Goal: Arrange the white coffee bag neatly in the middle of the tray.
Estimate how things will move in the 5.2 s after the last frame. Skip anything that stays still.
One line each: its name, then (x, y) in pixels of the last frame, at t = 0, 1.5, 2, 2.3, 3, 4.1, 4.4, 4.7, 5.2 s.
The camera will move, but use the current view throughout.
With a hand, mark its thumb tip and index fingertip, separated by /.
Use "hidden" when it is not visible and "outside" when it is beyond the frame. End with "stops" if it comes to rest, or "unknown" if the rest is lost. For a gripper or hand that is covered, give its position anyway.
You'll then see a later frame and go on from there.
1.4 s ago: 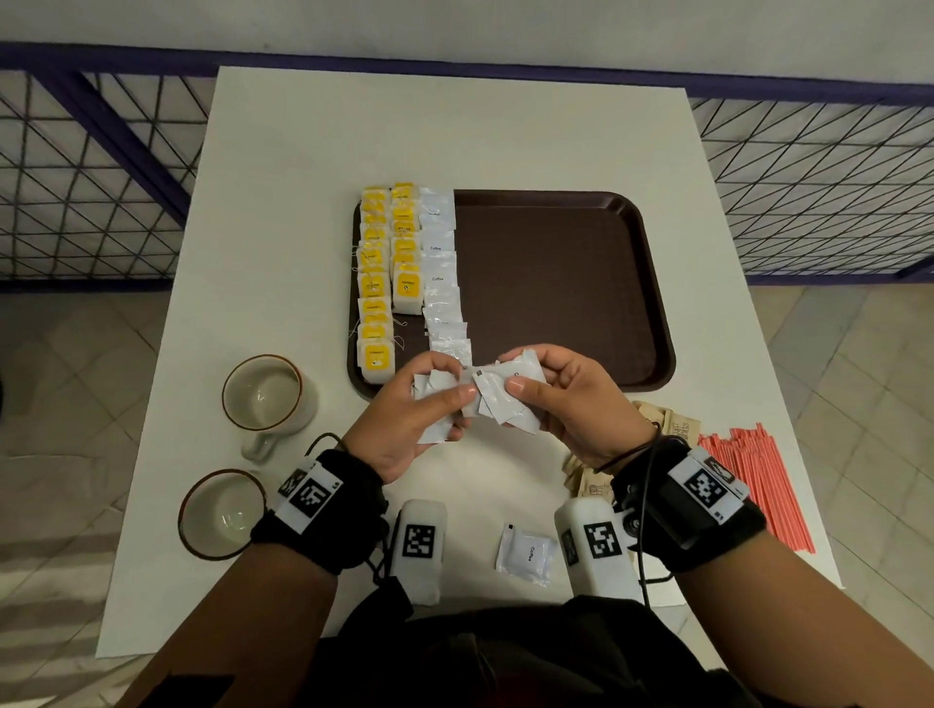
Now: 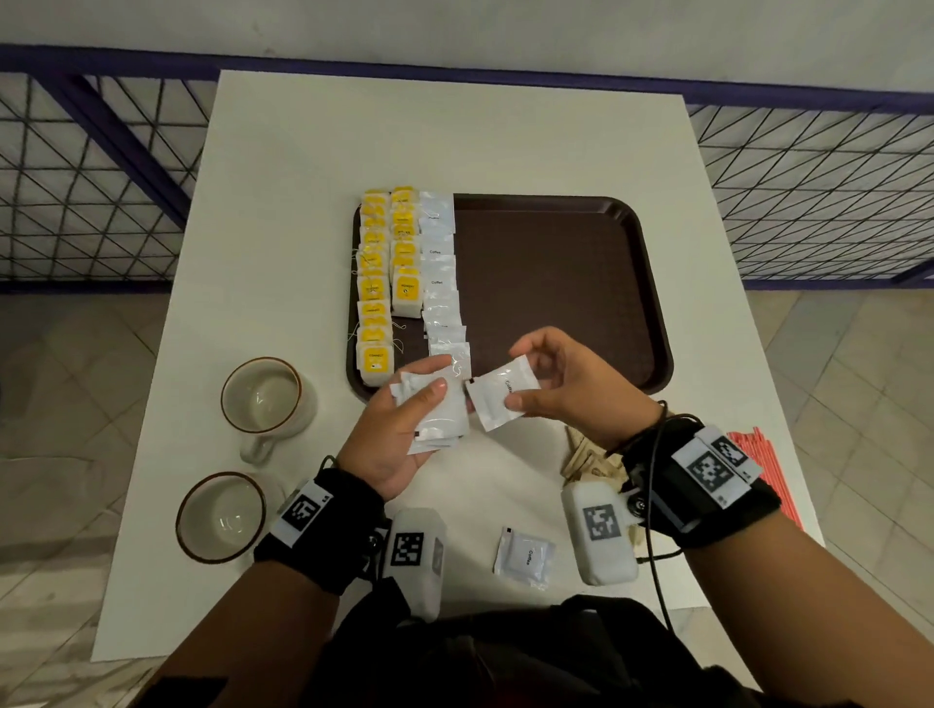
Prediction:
bunch of white coffee sachets: (441, 407) (446, 442) (447, 437) (450, 412) (456, 296) (477, 199) (475, 203) (478, 199) (480, 210)
single white coffee sachet: (524, 556) (459, 444) hidden hidden hidden hidden hidden hidden hidden
left hand: (444, 381)/(452, 354) (444, 402)/(467, 397) (460, 408)/(470, 371) (468, 385)/(474, 365) (439, 252)/(454, 258) (466, 177)/(467, 182) (458, 170)/(458, 177) (469, 166)/(471, 170) (462, 175)/(462, 183)
right hand: (507, 406)/(510, 363) (468, 444)/(468, 416) (433, 479)/(426, 394) (430, 462)/(433, 367) (477, 293)/(495, 279) (487, 196)/(483, 177) (486, 202)/(481, 181) (491, 193)/(484, 174) (493, 207)/(485, 184)

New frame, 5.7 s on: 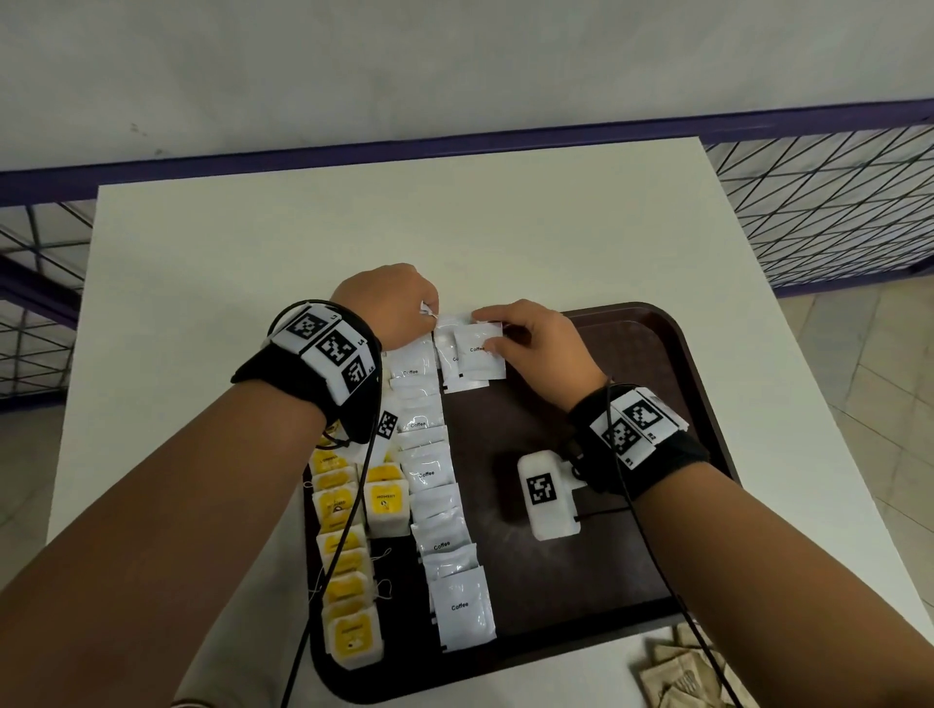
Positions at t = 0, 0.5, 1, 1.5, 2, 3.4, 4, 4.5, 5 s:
bunch of white coffee sachets: (468, 353) (462, 365) (460, 370) (460, 374) (498, 475) (493, 448) (504, 453) (499, 479) (492, 481)
left hand: (433, 309)/(436, 311) (439, 305)/(441, 310) (441, 306)/(439, 306) (414, 275)/(438, 252) (522, 445)/(524, 401) (439, 374)/(460, 378) (479, 435)/(491, 419) (461, 421)/(474, 419) (459, 425)/(466, 421)
right hand: (487, 342)/(473, 316) (476, 372)/(479, 354) (483, 362)/(481, 351) (498, 368)/(493, 357) (503, 482)/(481, 464) (502, 453)/(505, 439) (513, 457)/(513, 430) (511, 477)/(513, 480) (503, 482)/(508, 485)

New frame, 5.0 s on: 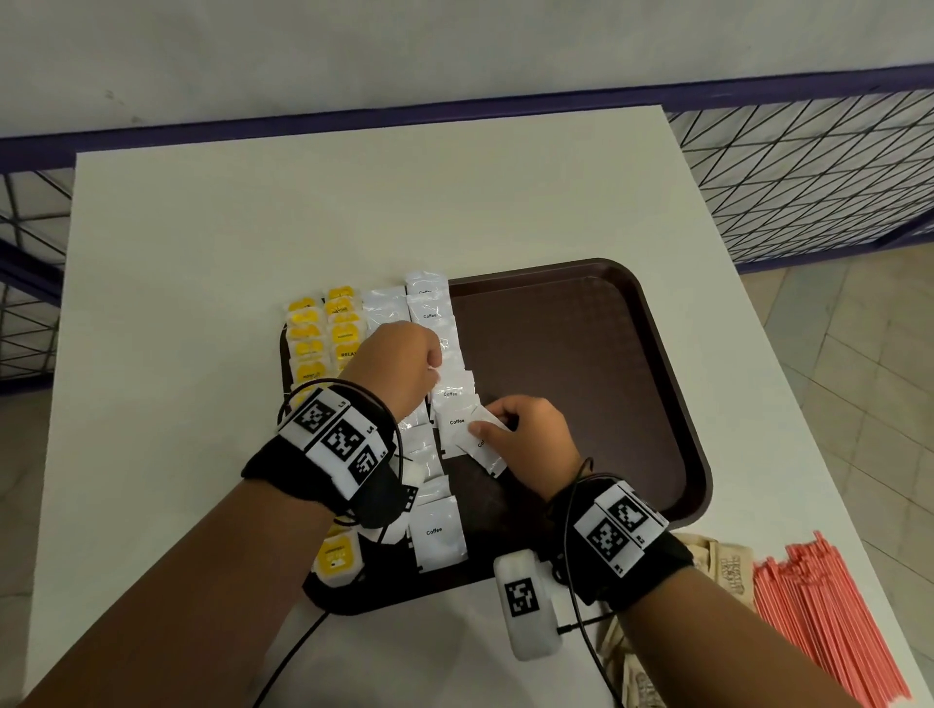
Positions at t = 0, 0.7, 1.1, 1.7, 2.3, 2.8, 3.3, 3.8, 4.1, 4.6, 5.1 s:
bunch of white coffee sachets: (463, 420) (455, 402) (451, 397) (447, 387) stops
left hand: (431, 369)/(438, 367) (414, 369)/(432, 362) (415, 378)/(440, 376) (420, 384)/(442, 381) (424, 393)/(448, 395) (419, 388)/(442, 388) (414, 383)/(441, 385) (398, 377)/(430, 373) (397, 368)/(426, 363) (401, 371)/(431, 365) (414, 465)/(444, 459)
right hand: (473, 421)/(478, 424) (471, 445)/(481, 441) (471, 439)/(488, 435) (480, 391)/(465, 368) (504, 433)/(484, 412) (500, 419)/(481, 401) (485, 449)/(478, 421) (495, 405)/(476, 388) (489, 371)/(469, 341) (481, 355)/(457, 323) (525, 382)/(508, 353)

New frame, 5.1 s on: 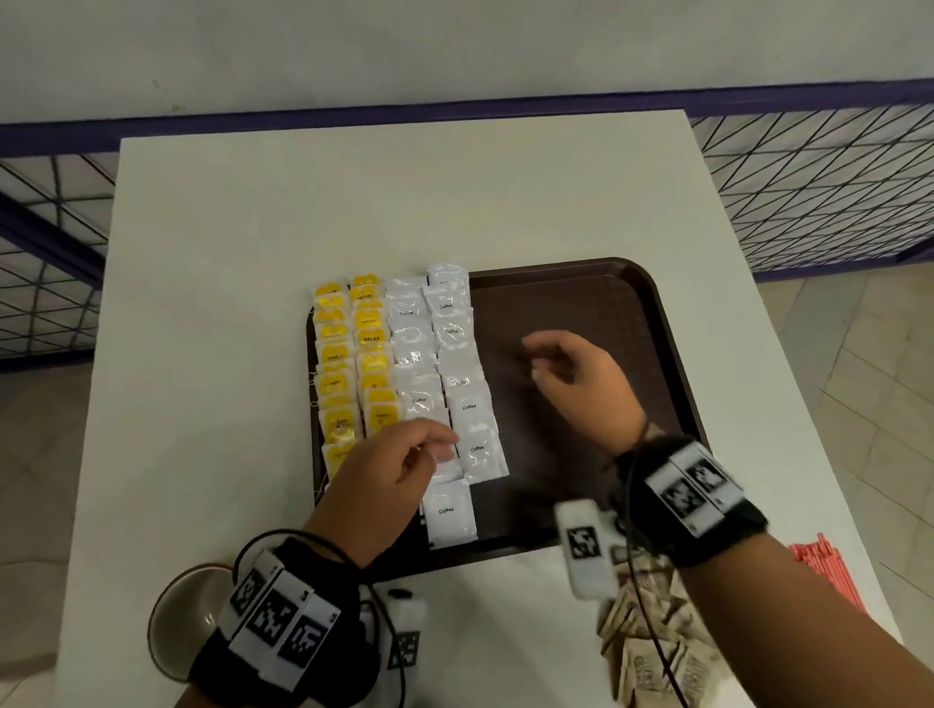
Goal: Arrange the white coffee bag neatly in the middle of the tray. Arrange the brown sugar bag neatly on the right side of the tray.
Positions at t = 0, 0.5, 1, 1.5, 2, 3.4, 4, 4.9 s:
bunch of brown sugar packets: (651, 613) (651, 613) (645, 591) (639, 585) (610, 596) (594, 589) (607, 608) (530, 660)
left hand: (432, 446)/(461, 441) (536, 673)/(547, 661) (647, 630)/(606, 546) (624, 620)/(613, 592) (581, 585)/(570, 563) (474, 595)/(481, 531) (466, 596)/(452, 604) (508, 614)/(519, 590)
right hand: (540, 373)/(525, 345) (697, 647)/(692, 553) (659, 607)/(654, 526) (652, 591)/(642, 545) (670, 623)/(665, 626) (593, 605)/(578, 559) (615, 623)/(584, 566) (523, 678)/(501, 620)

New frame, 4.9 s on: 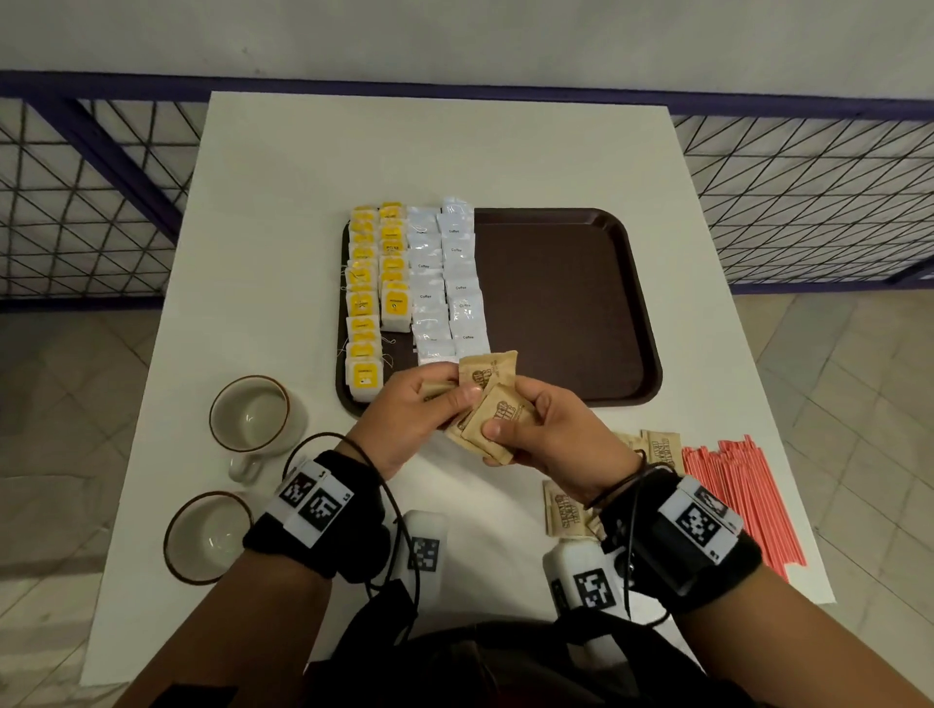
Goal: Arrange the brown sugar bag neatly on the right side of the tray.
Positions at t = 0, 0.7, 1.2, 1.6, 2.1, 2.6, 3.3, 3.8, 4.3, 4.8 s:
bunch of brown sugar packets: (487, 407) (492, 388) (507, 396) (505, 406) (500, 387) (481, 391) (496, 381) (456, 426) (463, 429) (428, 416)
left hand: (476, 385)/(486, 377) (450, 351)/(475, 340) (473, 401)/(478, 380) (468, 427)/(486, 391) (455, 354)/(475, 351) (452, 374)/(457, 334) (463, 375)/(467, 389) (478, 405)/(483, 413) (458, 411)/(476, 391) (446, 408)/(447, 369)
right hand: (482, 425)/(470, 391) (492, 406)/(485, 383) (523, 404)/(512, 381) (537, 403)/(519, 380) (510, 398)/(498, 384) (512, 392)/(511, 369) (528, 385)/(532, 375) (515, 423)/(514, 416) (520, 410)/(519, 405) (487, 398)/(499, 408)

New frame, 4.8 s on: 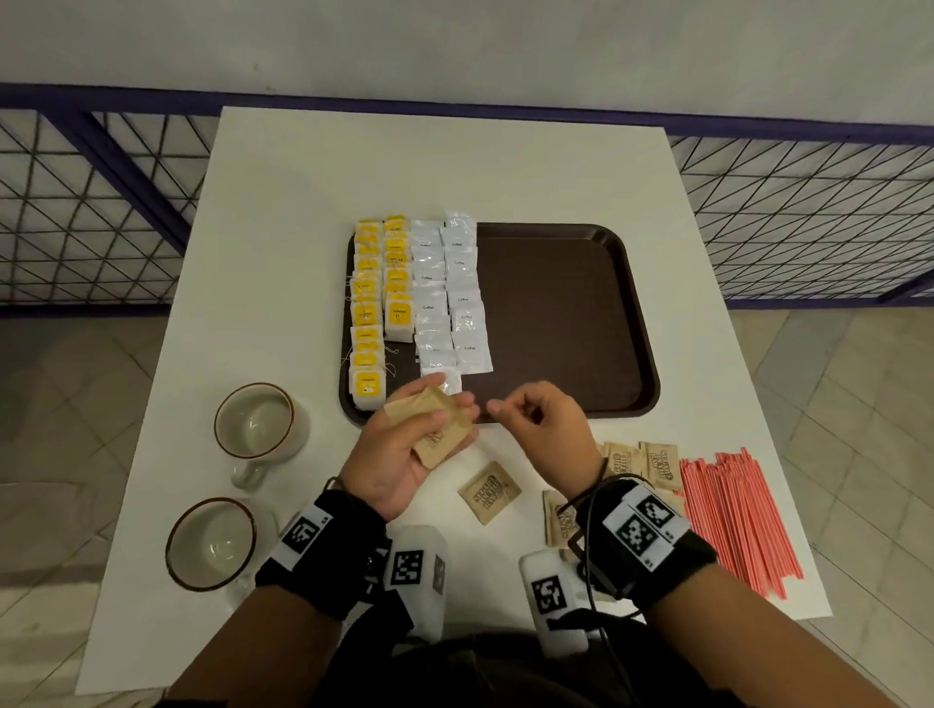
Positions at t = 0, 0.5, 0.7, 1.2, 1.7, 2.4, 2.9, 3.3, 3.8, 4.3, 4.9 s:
bunch of brown sugar packets: (430, 425) (413, 457) (424, 451) (432, 456) (432, 423) (509, 259) (509, 235) (507, 246) (511, 244) (505, 248) (507, 251)
left hand: (448, 417)/(450, 379) (399, 404)/(435, 411) (386, 389)/(444, 405) (403, 388)/(473, 412) (451, 394)/(449, 371) (490, 240)/(496, 237) (488, 204)/(501, 212) (481, 206)/(491, 213) (488, 197)/(502, 198) (497, 272)/(502, 254) (496, 272)/(502, 252)
right hand: (489, 407)/(501, 418) (491, 468)/(485, 460) (465, 445)/(465, 422) (446, 489)/(420, 418) (445, 437)/(469, 352) (512, 256)/(507, 250) (512, 230)/(521, 229) (520, 246)/(525, 244) (530, 249)/(530, 251) (532, 260)/(535, 264) (531, 267)/(531, 262)

